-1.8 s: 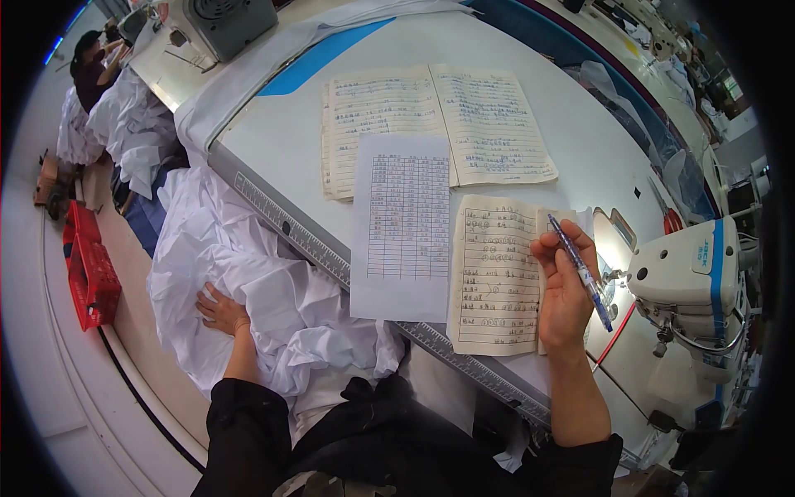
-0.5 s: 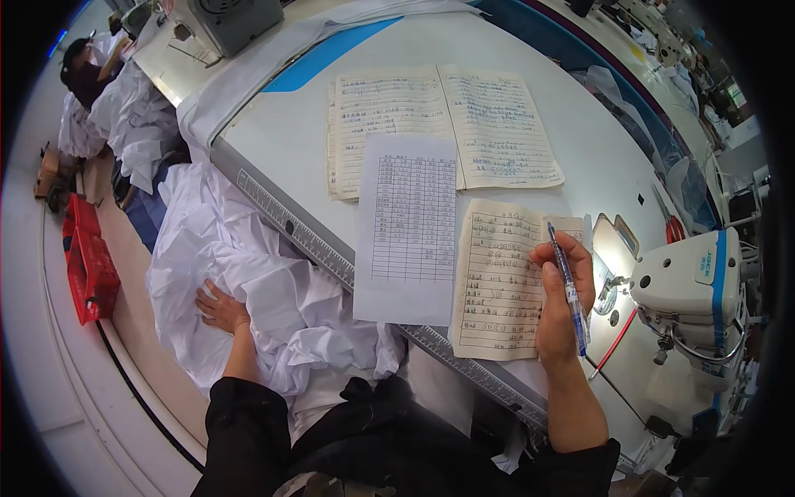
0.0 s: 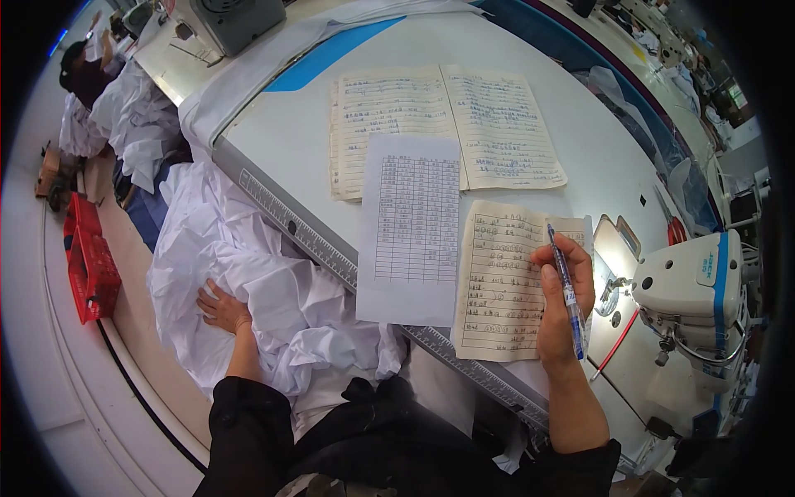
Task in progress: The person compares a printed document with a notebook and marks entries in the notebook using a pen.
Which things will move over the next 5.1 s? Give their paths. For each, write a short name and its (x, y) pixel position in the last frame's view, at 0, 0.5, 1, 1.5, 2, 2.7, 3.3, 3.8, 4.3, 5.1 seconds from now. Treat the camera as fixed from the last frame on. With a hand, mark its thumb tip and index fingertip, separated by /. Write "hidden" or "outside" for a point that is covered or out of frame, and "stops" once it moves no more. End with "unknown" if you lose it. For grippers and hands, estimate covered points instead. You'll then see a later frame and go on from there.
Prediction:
blue ballpoint pen: (568, 292) (568, 305) (530, 313) (532, 321) (534, 317) (534, 316) (528, 318) (470, 352) stops
right hand: (548, 265)/(553, 237) (550, 285)/(561, 253) (516, 288)/(514, 263) (513, 297)/(517, 274) (515, 294)/(520, 271) (512, 294)/(519, 270) (508, 298)/(513, 273) (447, 351)/(442, 325) stops

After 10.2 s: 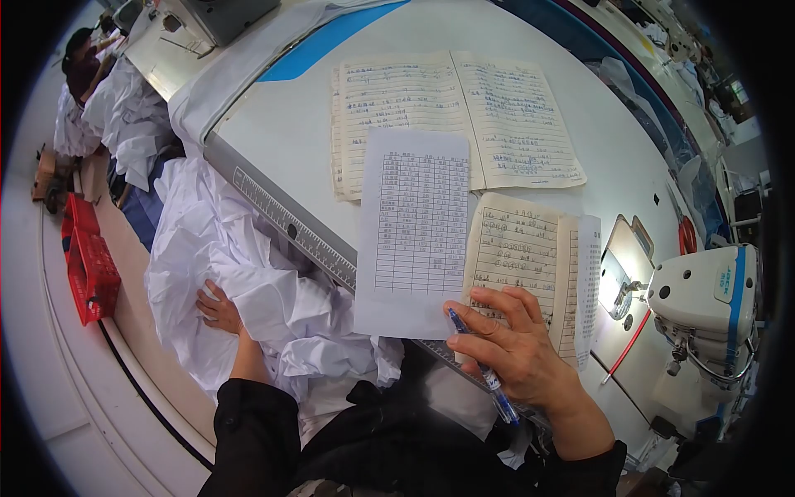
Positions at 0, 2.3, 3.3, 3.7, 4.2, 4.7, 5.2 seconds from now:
blue ballpoint pen: (484, 367) (568, 318) (572, 317) (573, 317) (583, 307) (576, 308) (576, 309)
right hand: (460, 368)/(454, 342) (538, 301)/(541, 276) unknown

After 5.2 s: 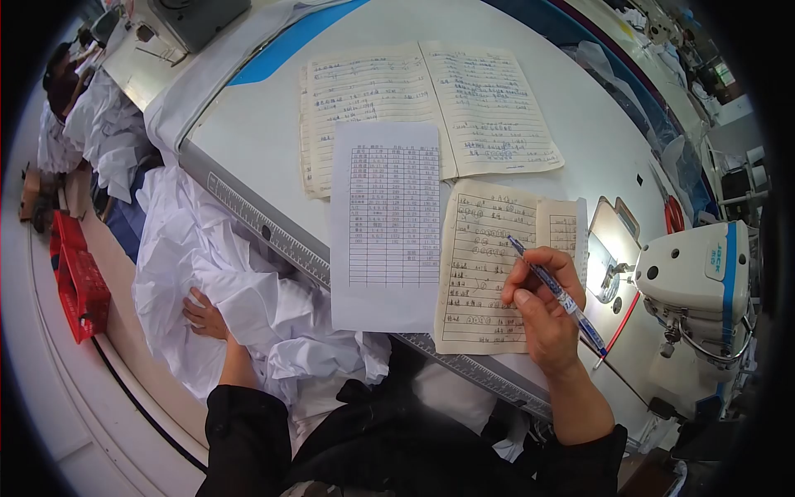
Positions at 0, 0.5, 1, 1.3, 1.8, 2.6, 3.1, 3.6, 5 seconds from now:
blue ballpoint pen: (559, 294) (559, 294) (559, 296) (559, 296) (558, 294) (557, 294) (558, 294) (558, 294) (579, 293)
right hand: (517, 294)/(525, 255) (518, 295)/(524, 257) (518, 295)/(524, 257) (517, 295)/(523, 257) (516, 298)/(523, 254) (518, 295)/(523, 257) (517, 297)/(522, 255) (516, 298)/(523, 254) (542, 289)/(552, 257)

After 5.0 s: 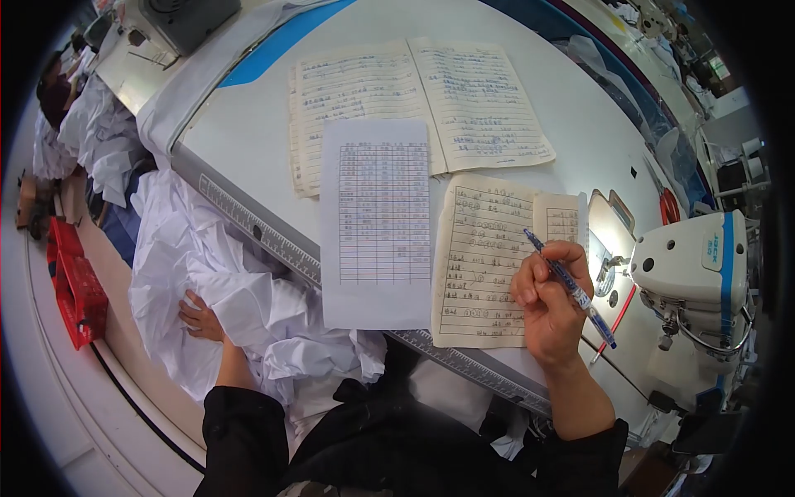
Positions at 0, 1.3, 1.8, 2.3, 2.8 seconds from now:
blue ballpoint pen: (573, 287) (560, 303) stops
right hand: (536, 283)/(544, 250) (533, 284)/(534, 262) (531, 279)/(530, 259) stops

